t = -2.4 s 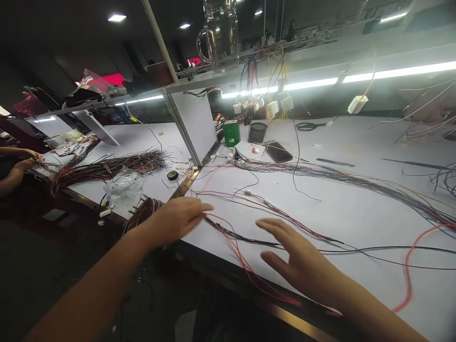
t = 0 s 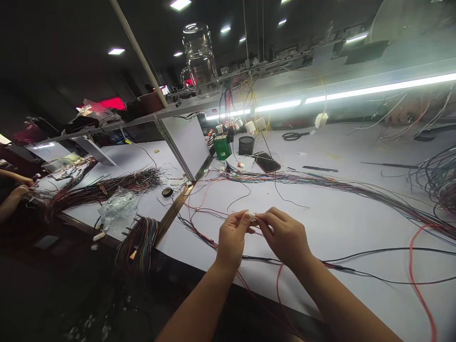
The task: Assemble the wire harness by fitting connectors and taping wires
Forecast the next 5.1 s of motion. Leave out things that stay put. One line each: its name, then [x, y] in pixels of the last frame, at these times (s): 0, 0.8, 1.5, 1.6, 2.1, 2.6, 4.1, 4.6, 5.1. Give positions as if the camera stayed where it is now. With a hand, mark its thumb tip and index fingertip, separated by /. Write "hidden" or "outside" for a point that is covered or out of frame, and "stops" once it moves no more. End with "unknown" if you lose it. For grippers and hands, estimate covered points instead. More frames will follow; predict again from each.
red and black wire harness with white connector: [252, 219] [245, 223] [239, 222] [237, 225] [245, 214] [276, 214] [271, 209] [276, 215] [280, 218]
left hand: [246, 214]/[247, 212] [229, 209]/[236, 207] [228, 198]/[235, 197] [225, 197]/[231, 196] [234, 203]/[239, 201] [275, 213]/[282, 225] [274, 210]/[274, 217] [276, 218]/[278, 225] [277, 224]/[278, 228]
right hand: [260, 219]/[257, 219] [256, 229]/[247, 223] [263, 245]/[257, 220] [254, 237]/[246, 231] [250, 224]/[239, 226] [280, 198]/[273, 191] [376, 157]/[392, 144] unknown

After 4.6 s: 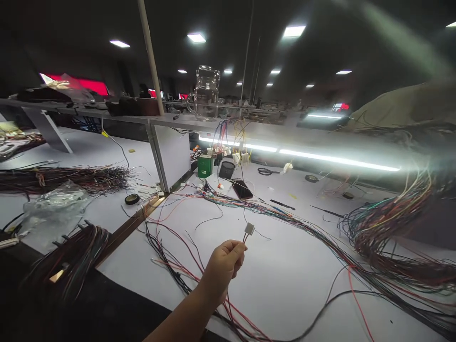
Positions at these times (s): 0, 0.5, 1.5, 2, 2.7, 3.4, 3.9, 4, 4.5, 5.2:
red and black wire harness with white connector: [244, 241] [247, 244] [276, 279] [255, 258] [253, 239] [231, 242] [254, 243] [256, 249] [253, 245] [265, 249]
black tape roll: hidden hidden [267, 266] [269, 267] [260, 245] [235, 272] [283, 207] [281, 212] [270, 256] [274, 257]
left hand: [245, 244]/[245, 251] [246, 250]/[245, 255] [264, 281]/[263, 293] [255, 260]/[255, 263] [254, 236]/[254, 233] [240, 224]/[239, 225] [251, 253]/[256, 262] [253, 261]/[258, 266] [252, 255]/[251, 251] [261, 261]/[261, 260]

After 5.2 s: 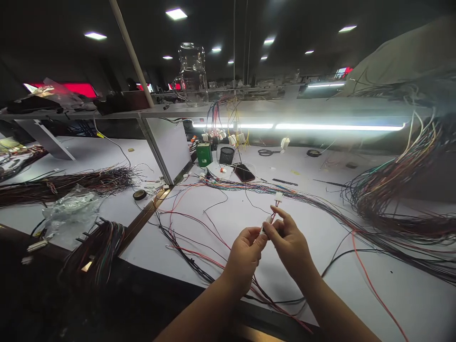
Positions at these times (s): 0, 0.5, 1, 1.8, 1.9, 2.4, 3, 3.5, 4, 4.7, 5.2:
red and black wire harness with white connector: [268, 222] [279, 247] [256, 268] [247, 229] [244, 228] [225, 217] [218, 227] [221, 231] [224, 231] stops
black tape roll: [276, 228] [272, 234] [272, 236] [258, 228] [258, 228] [260, 230] [262, 232] [262, 232] [254, 235] [242, 236] [232, 238]
left hand: [265, 233]/[264, 232] [266, 244]/[266, 246] [267, 241]/[262, 241] [250, 221]/[253, 223] [245, 218]/[247, 222] [232, 222]/[230, 215] [222, 227]/[222, 224] [229, 231]/[225, 227] [232, 238]/[230, 230] [235, 242]/[232, 232] [237, 242]/[237, 237]
right hand: [267, 224]/[271, 210] [284, 242]/[292, 243] [293, 243]/[293, 236] [252, 222]/[250, 226] [248, 228]/[246, 238] [261, 238]/[249, 229] [240, 247]/[234, 252] [246, 251]/[238, 245] [262, 239]/[256, 231] [248, 238]/[240, 234] [237, 231]/[236, 216]

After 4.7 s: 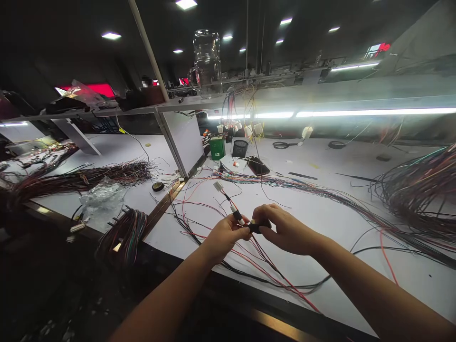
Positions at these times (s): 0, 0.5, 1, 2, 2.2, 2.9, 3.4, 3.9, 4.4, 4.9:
red and black wire harness with white connector: [241, 221] [242, 220] [239, 218] [240, 212] [242, 218] [248, 210] [254, 216] [259, 215] [257, 217] [265, 213]
black tape roll: [259, 226] [249, 228] [246, 243] [261, 235] [266, 231] [261, 239] [273, 238] [262, 240] [275, 233] [270, 248]
left hand: [252, 231]/[249, 222] [254, 232]/[254, 227] [249, 221]/[247, 220] [250, 216]/[247, 214] [254, 220]/[250, 216] [259, 215]/[257, 212] [261, 215]/[267, 220] [270, 221]/[272, 229] [269, 221]/[276, 225] [273, 216]/[275, 220]
right hand: [265, 228]/[258, 224] [254, 221]/[252, 207] [256, 244]/[240, 229] [269, 235]/[260, 223] [271, 234]/[263, 223] [271, 241]/[266, 222] [281, 240]/[273, 229] [278, 243]/[274, 225] [278, 235]/[277, 228] [279, 248]/[275, 236]

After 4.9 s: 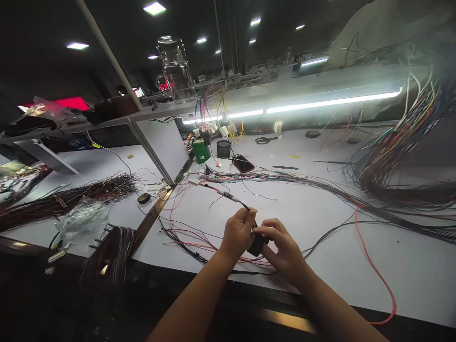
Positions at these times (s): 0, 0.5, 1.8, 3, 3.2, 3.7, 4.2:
red and black wire harness with white connector: [248, 210] [245, 220] [247, 222] [264, 241] [266, 241] [235, 227] [235, 224]
black tape roll: [256, 243] [267, 225] hidden [310, 207] stops
black wire bundle: [246, 273] [246, 273] [246, 273] [246, 273] [205, 237] [197, 248] [204, 259]
left hand: [254, 212]/[258, 215] [255, 222]/[256, 227] [252, 221]/[251, 226] [259, 265]/[260, 234] [261, 244]/[264, 237] [239, 273]/[240, 254] [162, 225]/[160, 218]
right hand: [264, 242]/[259, 231] [267, 230]/[262, 218] [241, 308]/[248, 325] [309, 260]/[295, 250] [315, 257]/[298, 246] [244, 249]/[232, 240] [239, 252]/[228, 235]

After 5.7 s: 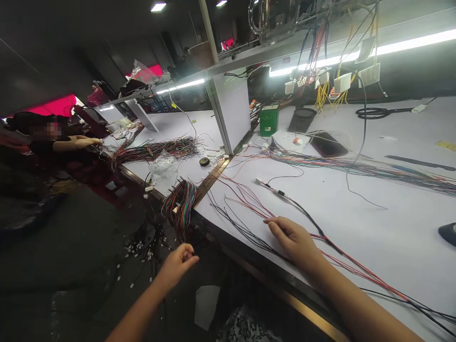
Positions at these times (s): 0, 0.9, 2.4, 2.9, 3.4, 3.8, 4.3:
red and black wire harness with white connector: [308, 217] [308, 217] [308, 217] [308, 217] [321, 232] [312, 221] [313, 222]
black wire bundle: [264, 244] [285, 259] [282, 249] [293, 265] [301, 267] [304, 267] [311, 265]
left hand: [195, 257]/[195, 259] [198, 282]/[203, 281] [222, 213]/[227, 208] [295, 267]/[293, 259] [289, 247]/[284, 243] [294, 238]/[292, 239] [300, 222]/[296, 228]
right hand: [271, 225]/[266, 226] [313, 273]/[306, 267] [308, 258]/[309, 265] [307, 261]/[299, 251] [325, 248]/[316, 246] [315, 232]/[313, 238] [325, 230]/[320, 233]

